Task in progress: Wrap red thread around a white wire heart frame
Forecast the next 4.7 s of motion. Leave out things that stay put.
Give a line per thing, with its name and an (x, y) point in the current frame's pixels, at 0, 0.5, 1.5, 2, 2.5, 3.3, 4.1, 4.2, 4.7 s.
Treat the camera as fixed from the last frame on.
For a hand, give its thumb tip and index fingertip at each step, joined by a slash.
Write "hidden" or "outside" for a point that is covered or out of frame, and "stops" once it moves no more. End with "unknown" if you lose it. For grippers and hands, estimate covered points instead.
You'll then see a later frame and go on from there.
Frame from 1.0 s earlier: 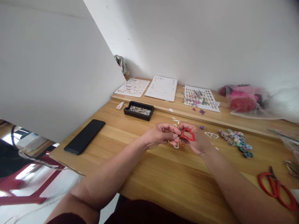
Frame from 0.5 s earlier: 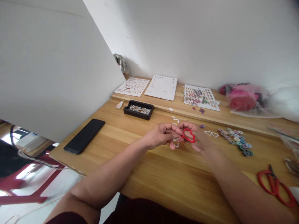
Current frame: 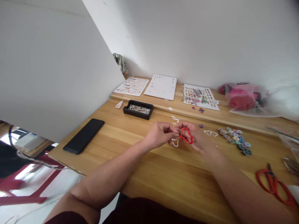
red thread-wrapped wire heart: (186, 135) (185, 130) (252, 175) outside outside outside outside outside outside
left hand: (181, 135)/(177, 136) (177, 130)/(175, 133) (230, 182)/(221, 180) (277, 217)/(249, 205) outside/(248, 205) outside outside/(243, 212) outside/(244, 217) outside/(234, 217)
right hand: (177, 133)/(177, 130) (176, 133)/(183, 138) (252, 187)/(278, 201) (286, 200)/outside outside outside outside outside outside

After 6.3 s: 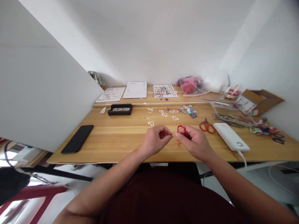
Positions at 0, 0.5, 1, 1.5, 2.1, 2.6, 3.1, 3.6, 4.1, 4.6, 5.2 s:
red thread-wrapped wire heart: (182, 131) (181, 131) (180, 132) (180, 133) (180, 135) (179, 136) (178, 132) (175, 129) (177, 135) stops
left hand: (173, 135)/(171, 137) (174, 136)/(168, 138) (172, 137)/(168, 139) (173, 138)/(175, 136) (175, 138)/(172, 140) (175, 139)/(170, 138) (171, 136)/(170, 137) (171, 135)/(167, 136) (173, 137)/(168, 137) (167, 136)/(167, 139) (170, 141)/(169, 141)
right hand: (176, 133)/(183, 139) (175, 134)/(182, 139) (175, 135)/(183, 140) (176, 134)/(181, 141) (176, 136)/(181, 142) (175, 138)/(180, 143) (172, 134)/(178, 138) (170, 142)/(171, 128) (173, 136)/(171, 134) (172, 134)/(172, 137) (171, 137)/(172, 140)

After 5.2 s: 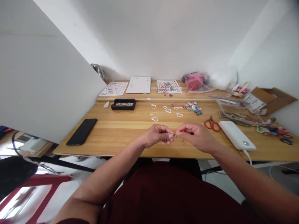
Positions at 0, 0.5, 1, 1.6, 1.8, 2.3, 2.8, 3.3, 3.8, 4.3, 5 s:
red thread-wrapped wire heart: (184, 132) (185, 133) (185, 132) (170, 117) (169, 116) (174, 116) (175, 119) (181, 128) (184, 133) (185, 135) (186, 136)
left hand: (176, 137)/(174, 137) (177, 142)/(174, 141) (179, 139)/(173, 137) (173, 126)/(168, 127) (172, 125)/(167, 125) (173, 125)/(171, 125) (176, 128)/(173, 128) (177, 135)/(175, 134) (173, 136)/(178, 139) (175, 137)/(182, 137) (175, 140)/(182, 139)
right hand: (177, 133)/(177, 136) (177, 136)/(177, 139) (176, 133)/(177, 136) (176, 133)/(176, 133) (173, 135)/(176, 139) (170, 140)/(173, 144) (171, 136)/(176, 140) (184, 135)/(180, 126) (178, 136)/(181, 138) (178, 141)/(182, 144) (178, 142)/(185, 145)

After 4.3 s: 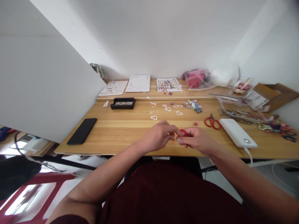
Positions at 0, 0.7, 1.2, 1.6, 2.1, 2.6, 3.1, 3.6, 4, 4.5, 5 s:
left hand: (173, 135)/(181, 136) (174, 138)/(180, 137) (172, 133)/(175, 137) (169, 127)/(170, 131) (177, 131)/(175, 129) (178, 136)/(174, 135) (180, 138)/(177, 139) (179, 137)/(177, 138) (176, 133)/(174, 135) (179, 133)/(175, 135) (181, 136)/(176, 138)
right hand: (176, 139)/(180, 142) (176, 141)/(184, 143) (176, 141)/(186, 142) (177, 140)/(186, 141) (179, 135)/(187, 138) (181, 134)/(187, 138) (181, 132)/(186, 136) (181, 133)/(187, 136) (181, 133)/(187, 137) (181, 132)/(187, 136) (182, 135)/(187, 140)

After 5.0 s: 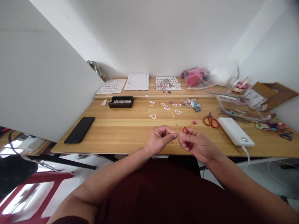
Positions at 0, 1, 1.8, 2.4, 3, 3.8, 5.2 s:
red thread-wrapped wire heart: (185, 132) (184, 138) (196, 143) (201, 122) (195, 125) stops
left hand: (179, 135)/(175, 137) (176, 133)/(175, 134) (179, 128)/(175, 129) (178, 132)/(173, 133) (182, 127)/(185, 123) (184, 129)/(180, 132) (188, 133)/(183, 136)
right hand: (180, 134)/(186, 138) (183, 138)/(186, 144) (192, 146)/(201, 150) (194, 126)/(197, 130) (189, 130)/(191, 133) (187, 131)/(190, 134) (186, 129)/(192, 134)

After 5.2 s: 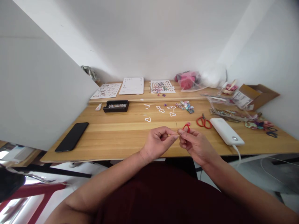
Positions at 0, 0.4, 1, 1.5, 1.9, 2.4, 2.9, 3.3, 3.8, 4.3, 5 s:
red thread-wrapped wire heart: (186, 129) (186, 128) (185, 129) (186, 128) (184, 131) (183, 131) (182, 132) (181, 131) (179, 130) (179, 140) (176, 142)
left hand: (180, 135)/(176, 138) (176, 131)/(172, 137) (180, 132)/(175, 133) (173, 135)/(173, 134) (173, 131)/(173, 130) (176, 136)/(172, 137) (177, 134)/(173, 137) (174, 134)/(171, 136) (174, 131)/(169, 135) (175, 134)/(168, 139) (172, 132)/(167, 136)
right hand: (178, 131)/(184, 135) (178, 131)/(182, 134) (178, 133)/(182, 136) (179, 131)/(178, 131) (176, 134)/(179, 137) (175, 134)/(180, 139) (175, 135)/(179, 139) (175, 134)/(175, 137) (168, 141)/(171, 144) (178, 137)/(173, 136) (171, 136)/(175, 141)

